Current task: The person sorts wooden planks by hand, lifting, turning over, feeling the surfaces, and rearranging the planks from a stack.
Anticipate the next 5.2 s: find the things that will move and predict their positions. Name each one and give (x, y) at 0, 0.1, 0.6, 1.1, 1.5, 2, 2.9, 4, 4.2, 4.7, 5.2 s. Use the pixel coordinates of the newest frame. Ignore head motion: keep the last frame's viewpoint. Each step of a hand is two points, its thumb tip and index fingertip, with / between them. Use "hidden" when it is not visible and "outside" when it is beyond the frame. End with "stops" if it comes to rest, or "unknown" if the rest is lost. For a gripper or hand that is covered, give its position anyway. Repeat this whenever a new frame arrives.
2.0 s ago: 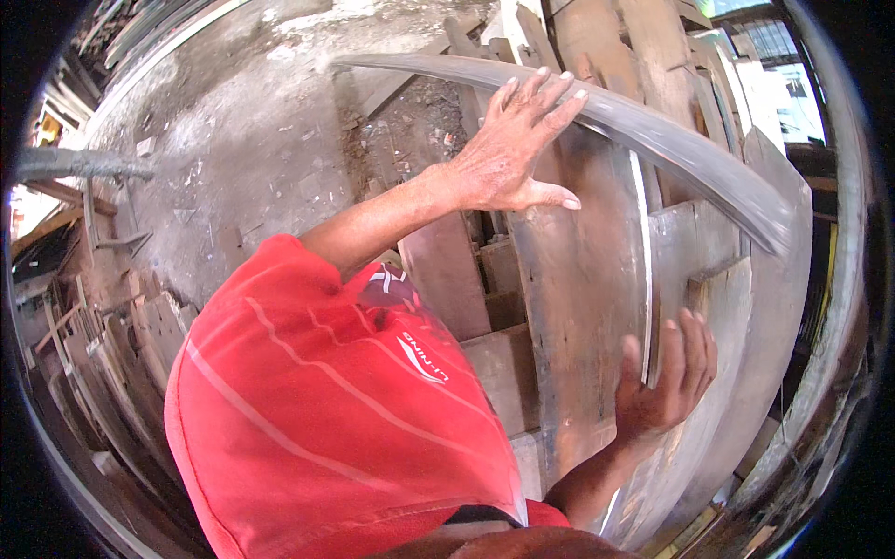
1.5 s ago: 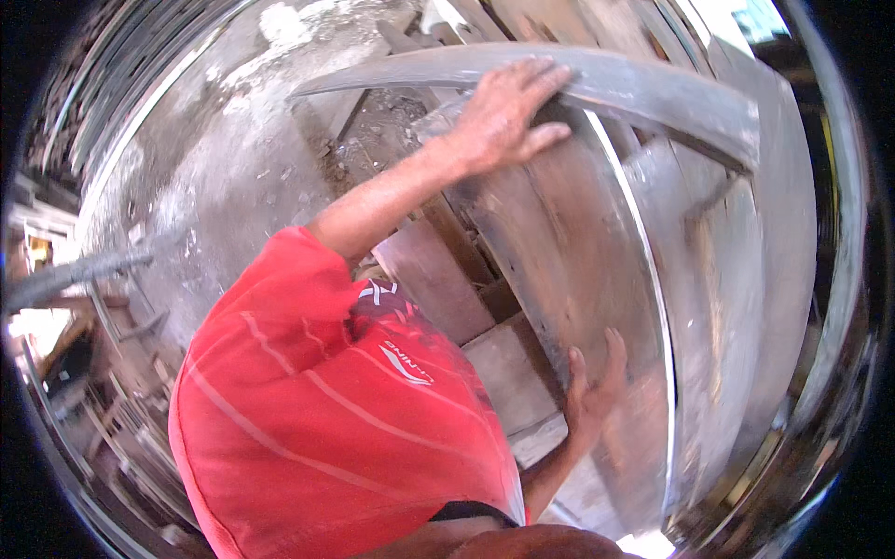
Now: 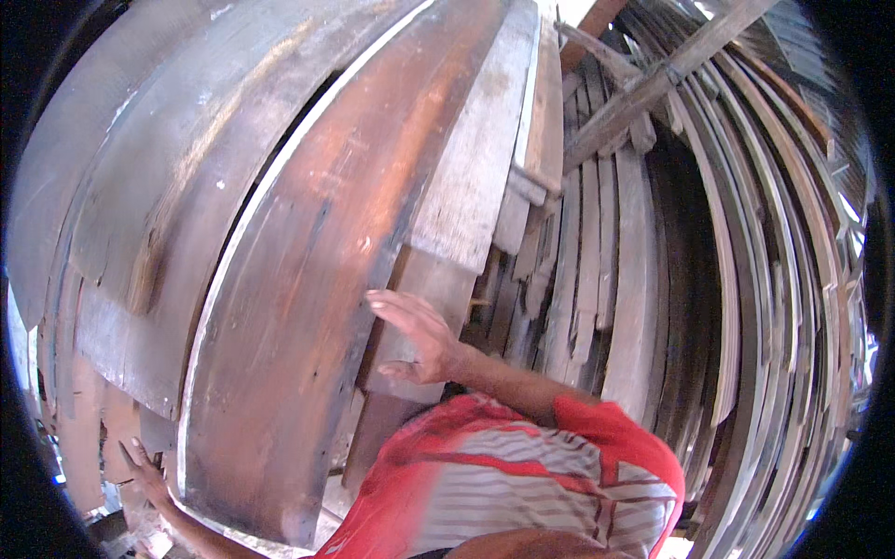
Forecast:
tan plank with white painted edge: (544, 105) (544, 105) (544, 105) (547, 120) (553, 113) (568, 93) (581, 92) (595, 104) (573, 110) (579, 97) (572, 147)
left hand: (136, 444)/(120, 437) (139, 445)/(119, 438) (160, 393)/(139, 395) (169, 394)/(138, 402) (165, 400)/(139, 408) (173, 387)/(146, 392) (513, 180)/(514, 183) (558, 180)/(544, 174) (530, 191)/(515, 191) (543, 186)/(525, 190) (479, 237)/(457, 243)
right hand: (381, 370)/(378, 304) (409, 338)/(419, 275) (525, 200)/(538, 197) (542, 174)/(542, 184) (546, 167)/(540, 173) (564, 177)/(555, 183) (556, 193)/(537, 200) (543, 197)/(528, 202) (541, 209)/(533, 219) (552, 193)/(531, 205) (530, 244)/(509, 254)

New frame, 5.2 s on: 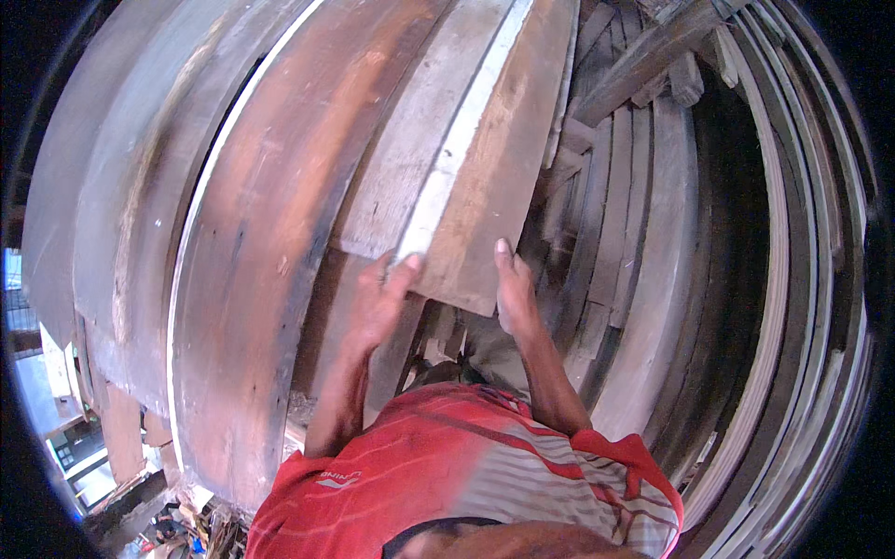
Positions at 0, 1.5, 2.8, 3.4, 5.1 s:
tan plank with white painted edge: (492, 147) (287, 336) (298, 315) (309, 335) (361, 373)
left hand: (409, 258)/(397, 256) (301, 434)/(262, 406) outside (344, 368)/(358, 340) (371, 507)/(368, 467)
right hand: (508, 244)/(491, 248) (335, 318)/(323, 315) (299, 420)/(301, 432) (460, 122)/(455, 128) (427, 244)/(399, 239)

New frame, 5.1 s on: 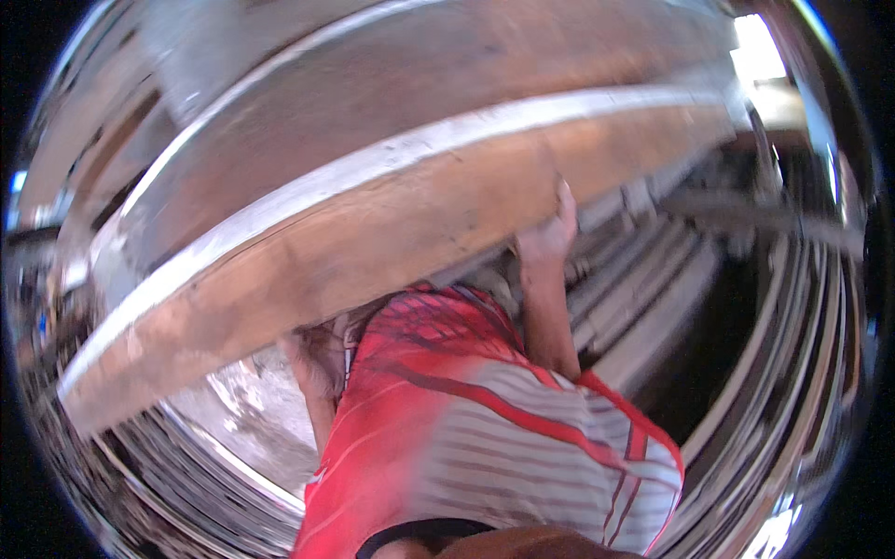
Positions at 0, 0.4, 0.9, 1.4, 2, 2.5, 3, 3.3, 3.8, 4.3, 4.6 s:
tan plank with white painted edge: (420, 210) (300, 258) (261, 248) (233, 259) (227, 229) (221, 196) (208, 173) (200, 181) (162, 224) (184, 261) (183, 259)
left hand: (265, 337)/(292, 297) (234, 336)/(243, 310) (200, 336)/(214, 314) (179, 352)/(199, 336) (185, 338)/(194, 321) (207, 315)/(212, 299) (223, 310)/(234, 299) (210, 325)/(221, 335) (231, 310)/(157, 296) (236, 290)/(184, 278) (247, 278)/(175, 277)
right hand: (566, 190)/(546, 166) (567, 183)/(531, 156) (571, 149)/(549, 127) (512, 133)/(467, 96) (381, 154)/(369, 93) (290, 90)/outside (227, 151)/(224, 69) (208, 195)/(196, 113) (194, 336)/(154, 291) (205, 151)/(206, 90) (218, 16)/outside

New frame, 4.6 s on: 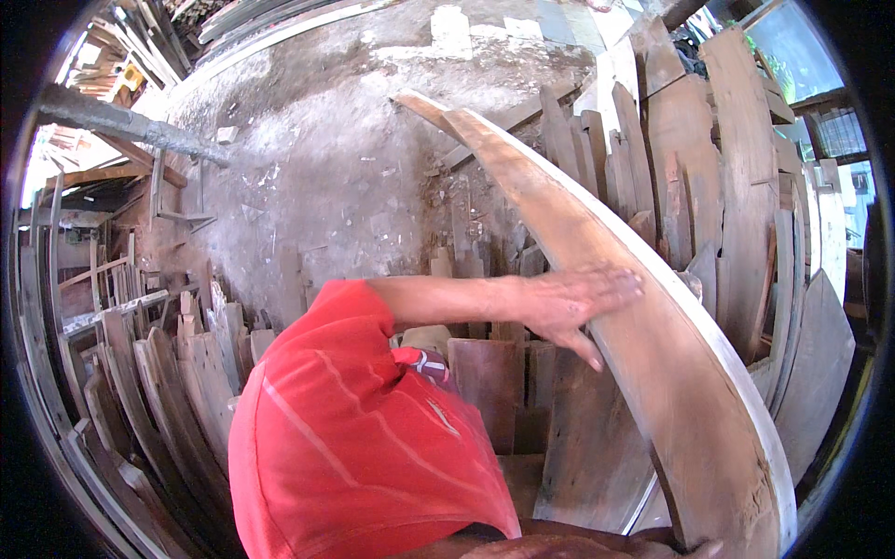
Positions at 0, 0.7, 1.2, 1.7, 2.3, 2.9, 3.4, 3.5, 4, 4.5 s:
tan plank with white painted edge: (650, 321) (666, 317) (662, 252) hidden hidden hidden hidden hidden hidden hidden
left hand: (592, 362)/(645, 297) (625, 358)/(647, 297) (611, 258)/(617, 229) (621, 207)/(619, 198) (656, 256)/(644, 232) unknown
right hand: (717, 516)/(730, 510) (685, 392)/(690, 396) (640, 449)/(640, 424) (566, 490)/(580, 492) (534, 476)/(550, 488) (521, 478)/(540, 497) (514, 504)/(524, 524) (516, 513)/(525, 538) (512, 478)/(530, 500) (531, 502)/(539, 516)

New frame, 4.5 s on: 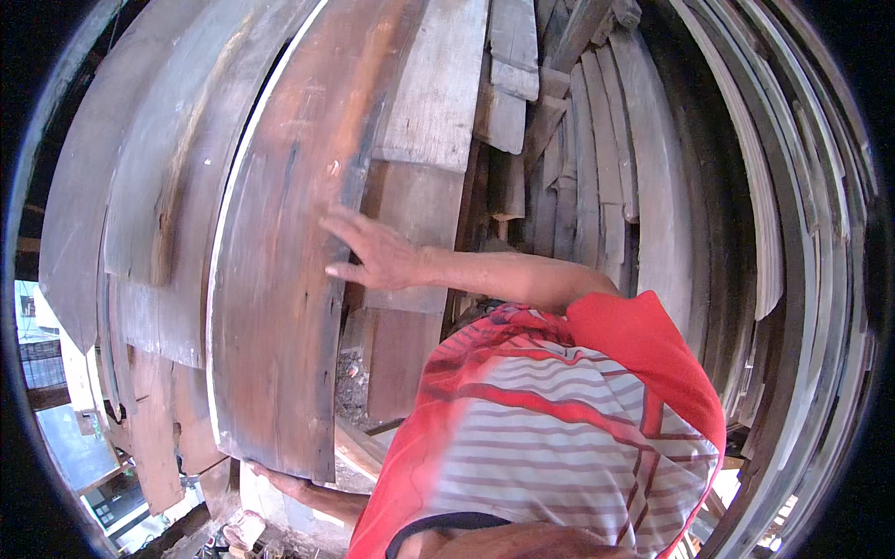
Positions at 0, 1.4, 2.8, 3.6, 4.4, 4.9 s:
right hand: (335, 277)/(330, 226) (342, 253)/(329, 207) (419, 208)/(418, 162) (516, 63)/(534, 71) stops

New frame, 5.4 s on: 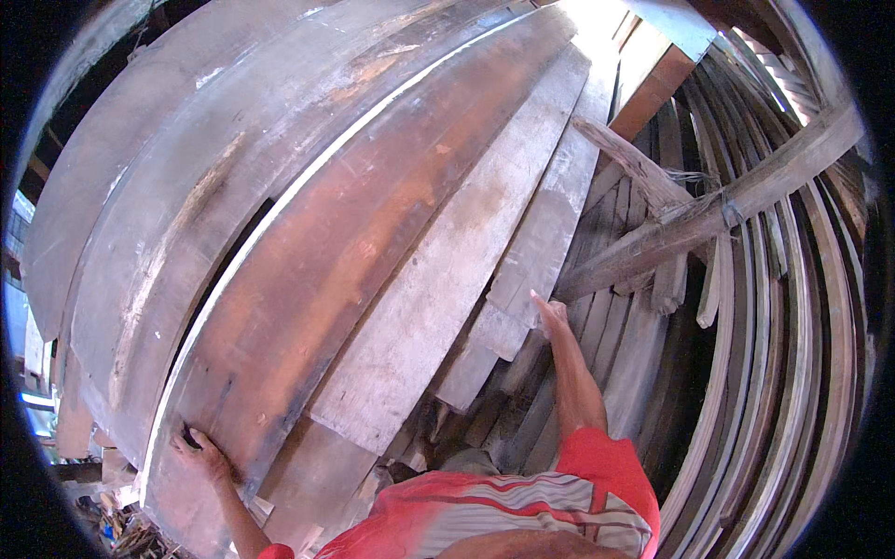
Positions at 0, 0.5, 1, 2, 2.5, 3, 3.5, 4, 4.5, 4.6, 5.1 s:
thin gray plank: (555, 210) (555, 213) (555, 194) (536, 288) (536, 288) (536, 288) (536, 288) (536, 288) (574, 189) (570, 185) (579, 216)
right hand: (533, 288)/(537, 298) (531, 293)/(533, 299) (521, 262)/(525, 262) (496, 348)/(519, 335) (509, 342)/(520, 336) (487, 363)/(486, 374) (476, 374)/(467, 375) (507, 335)/(528, 335) (512, 275)/(544, 260) (520, 276)/(546, 261) (555, 300)/(575, 298)

